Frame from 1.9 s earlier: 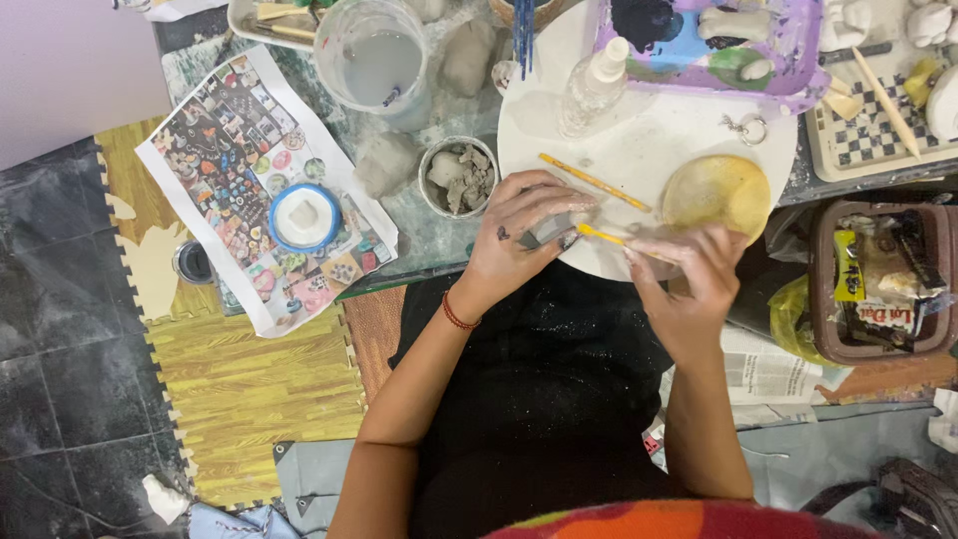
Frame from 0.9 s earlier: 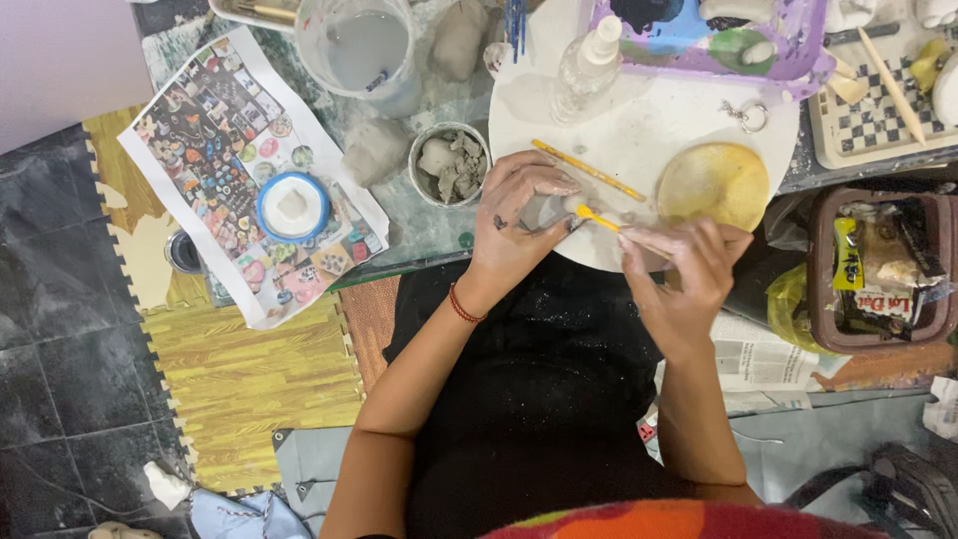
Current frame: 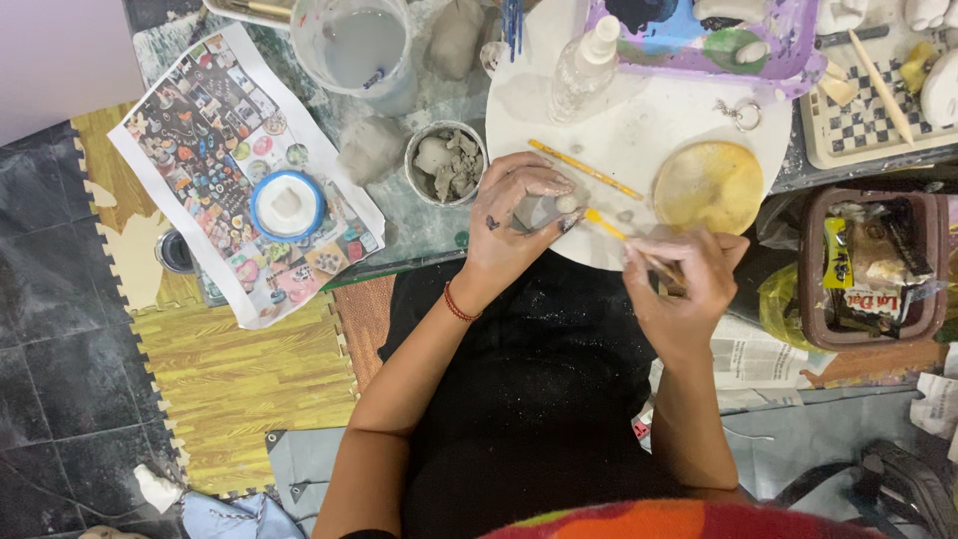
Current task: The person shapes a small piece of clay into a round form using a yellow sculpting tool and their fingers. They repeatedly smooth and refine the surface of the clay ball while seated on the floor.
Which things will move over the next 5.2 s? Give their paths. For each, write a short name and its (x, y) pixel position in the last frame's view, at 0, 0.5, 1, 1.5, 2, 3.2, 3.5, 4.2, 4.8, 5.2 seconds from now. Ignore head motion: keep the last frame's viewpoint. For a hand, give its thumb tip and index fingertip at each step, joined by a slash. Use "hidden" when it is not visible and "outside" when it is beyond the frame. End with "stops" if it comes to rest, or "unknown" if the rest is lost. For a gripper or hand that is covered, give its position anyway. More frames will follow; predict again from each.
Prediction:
yellow sculpting tool with a paddle tip: (636, 247) (630, 245) (689, 221) (665, 154) (665, 154) (665, 154) (660, 159) (642, 319) (647, 325) (644, 329)
tiny grey clay piece: (606, 217) (606, 217) (606, 217) (625, 218) (629, 243) (546, 274) (570, 271) (578, 309) (583, 303) (588, 305)
left hand: (573, 214)/(561, 191) (578, 213)/(557, 190) (559, 217)/(573, 178) (575, 206)/(570, 152) (568, 222)/(569, 173) (565, 280)/(565, 255) (562, 281)/(568, 260) (580, 314)/(592, 297) (572, 311)/(587, 292) (568, 312)/(596, 299)
right hand: (626, 250)/(639, 249) (622, 243)/(636, 242) (682, 219)/(689, 219) (622, 224)/(633, 210) (624, 243)/(643, 234) (640, 211)/(641, 204) (661, 172)/(675, 166) (628, 316)/(653, 312) (637, 320)/(656, 316) (631, 324)/(652, 322)

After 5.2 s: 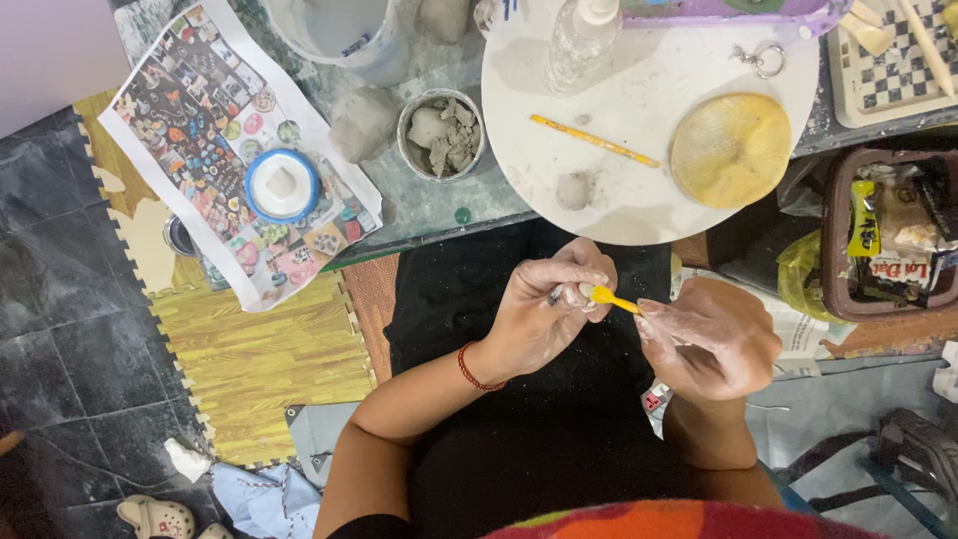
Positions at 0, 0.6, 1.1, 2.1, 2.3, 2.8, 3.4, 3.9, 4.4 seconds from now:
yellow sculpting tool with a paddle tip: (651, 314) (671, 334) (669, 334) (650, 326) (662, 326) (661, 337) (656, 321) (663, 331) (658, 340)
tiny grey clay piece: (587, 292) (592, 298) (597, 299) (596, 303) (595, 300) (600, 307) (596, 300) (601, 305) (604, 305)
left hand: (571, 298)/(600, 283) (576, 306)/(602, 294) (579, 302)/(612, 292) (579, 303)/(610, 313) (579, 303)/(607, 309) (583, 312)/(615, 314) (579, 304)/(611, 300) (583, 305)/(616, 312) (587, 305)/(617, 312)
right hand: (638, 309)/(660, 306) (654, 323)/(675, 315) (654, 325)/(670, 315) (632, 321)/(650, 312) (644, 320)/(659, 314) (635, 326)/(650, 319) (640, 318)/(662, 315) (648, 328)/(665, 319) (642, 337)/(659, 324)

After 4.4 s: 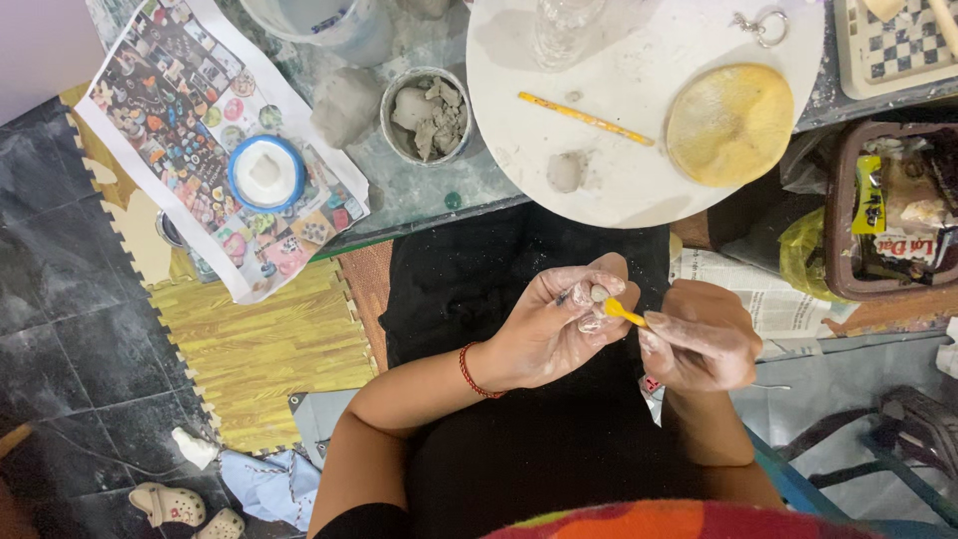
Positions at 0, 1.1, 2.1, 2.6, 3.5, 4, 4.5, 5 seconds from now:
yellow sculpting tool with a paddle tip: (656, 328) (650, 312) (681, 307) (695, 152) (683, 123) stops
tiny grey clay piece: (599, 293) (603, 295) (610, 287) (608, 279) (665, 243) (660, 242) (655, 244) (632, 264)
smooth grey clay ball: (563, 172) (563, 172) (563, 172) (563, 172) (563, 172) (571, 177) (592, 203) (602, 247)
left hand: (581, 294)/(613, 300) (584, 294)/(616, 303) (600, 299)/(618, 277) (594, 287)/(608, 268) (569, 216)/(550, 161) (539, 209)/(583, 151) (583, 228)/(586, 193) (595, 269)/(592, 233)
right hand: (640, 325)/(657, 311) (631, 313)/(649, 300) (701, 308)/(694, 302) (679, 166)/(695, 151) (659, 245)/(689, 237) (664, 246)/(679, 235) (653, 246)/(682, 238) (612, 268)/(650, 258)

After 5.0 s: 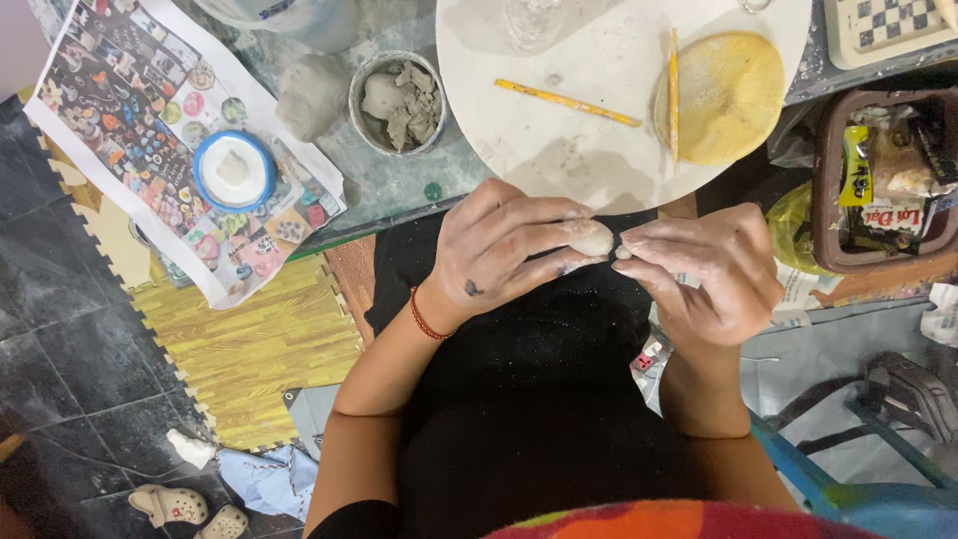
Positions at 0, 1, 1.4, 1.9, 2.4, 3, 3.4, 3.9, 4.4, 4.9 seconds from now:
yellow sculpting tool with a paddle tip: (674, 100) (674, 100) (674, 100) (674, 100) (674, 100) (674, 100) (688, 98) (741, 230) (700, 325) (699, 329)
smooth grey clay ball: (591, 238) (599, 252) (603, 247) (610, 231) (620, 259) (582, 207) (580, 203) (581, 233) (595, 264) (596, 272)
left hand: (585, 259)/(580, 222) (593, 270)/(592, 240) (600, 275)/(593, 236) (615, 260)/(605, 192) (608, 291)/(626, 206) (580, 233)/(584, 178) (582, 228)/(592, 177) (577, 260)/(590, 210) (592, 290)/(603, 243) (597, 296)/(605, 257)
right hand: (603, 257)/(642, 246) (623, 257)/(649, 248) (632, 257)/(653, 245) (629, 258)/(639, 198) (632, 291)/(606, 247) (695, 125)/(722, 130) (696, 127)/(711, 127) (721, 279)/(740, 234) (690, 338)/(683, 301) (696, 336)/(707, 312)

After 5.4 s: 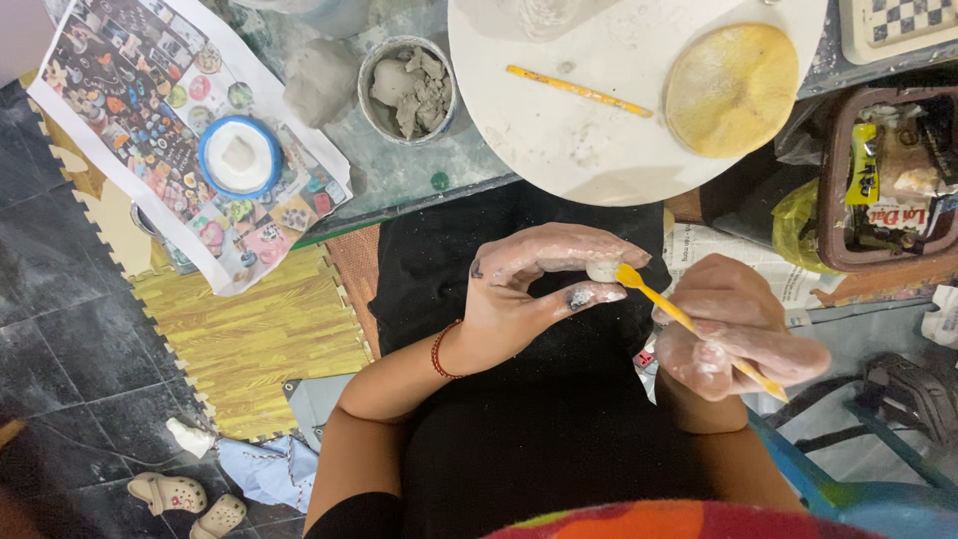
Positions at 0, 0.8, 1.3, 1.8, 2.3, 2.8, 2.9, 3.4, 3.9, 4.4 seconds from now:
yellow sculpting tool with a paddle tip: (700, 332) (678, 343) (696, 331) (705, 326) (706, 326) (706, 326) (712, 332) (705, 327) (772, 153) (723, 45)
smooth grey clay ball: (603, 269) (605, 266) (606, 266) (611, 266) (615, 265) (617, 265) (617, 264) (616, 262) (599, 222) (540, 179)
left hand: (607, 297)/(614, 259) (609, 293)/(610, 249) (611, 294)/(613, 250) (614, 298)/(625, 251) (615, 295)/(628, 241) (608, 286)/(619, 246) (609, 284)/(617, 247) (599, 279)/(619, 246) (583, 240)/(603, 183) (532, 195)/(531, 134)
right hand: (686, 341)/(688, 326) (658, 336)/(709, 344) (682, 337)/(736, 325) (712, 333)/(746, 319) (712, 341)/(739, 320) (710, 333)/(745, 318) (723, 335)/(756, 321) (706, 328)/(748, 319) (743, 148)/(762, 133) (561, 26)/outside

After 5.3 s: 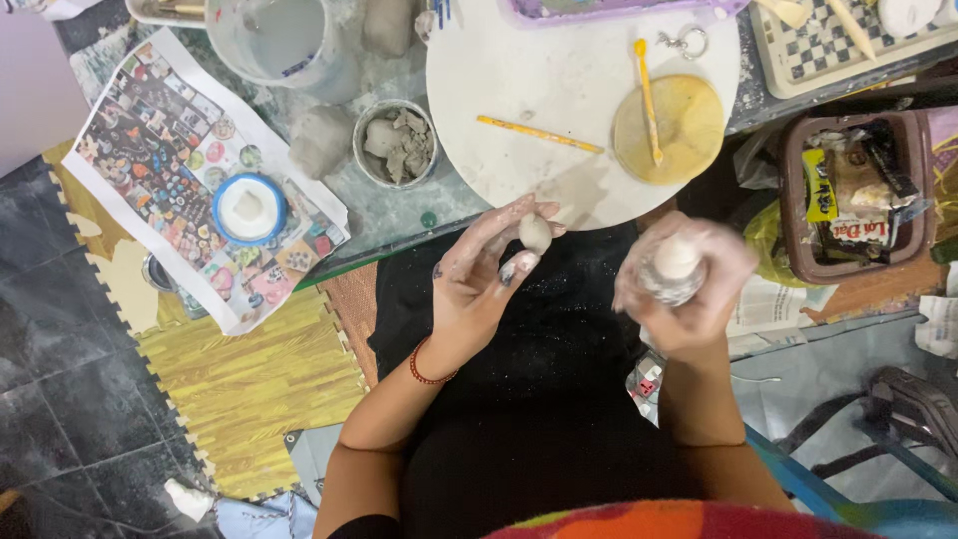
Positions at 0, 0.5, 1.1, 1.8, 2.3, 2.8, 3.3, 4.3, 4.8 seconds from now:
yellow sculpting tool with a paddle tip: (648, 103) (648, 103) (648, 103) (648, 103) (648, 103) (648, 108) (647, 111) (670, 324) (641, 336)
smooth grey clay ball: (534, 232) (545, 236) (547, 235) (577, 269) (576, 271) (538, 245) (538, 242) (564, 273) (568, 274)
clear spray bottle: (672, 274) (657, 304) (676, 325) (678, 321) (705, 285) (608, 52) (595, 70) stops
left hand: (537, 260)/(529, 206) (548, 264)/(548, 217) (544, 256)/(565, 239) (567, 286)/(611, 288) (546, 268)/(600, 292) (527, 265)/(516, 194) (537, 266)/(539, 209) (575, 296)/(571, 257) (578, 295)/(574, 256)
right hand: (630, 285)/(704, 226) (616, 302)/(655, 281) (632, 317)/(680, 308) (633, 313)/(653, 315) (658, 279)/(720, 246) (558, 81)/outside (644, 143)/(672, 135) (681, 329)/(644, 298) (631, 330)/(621, 296)

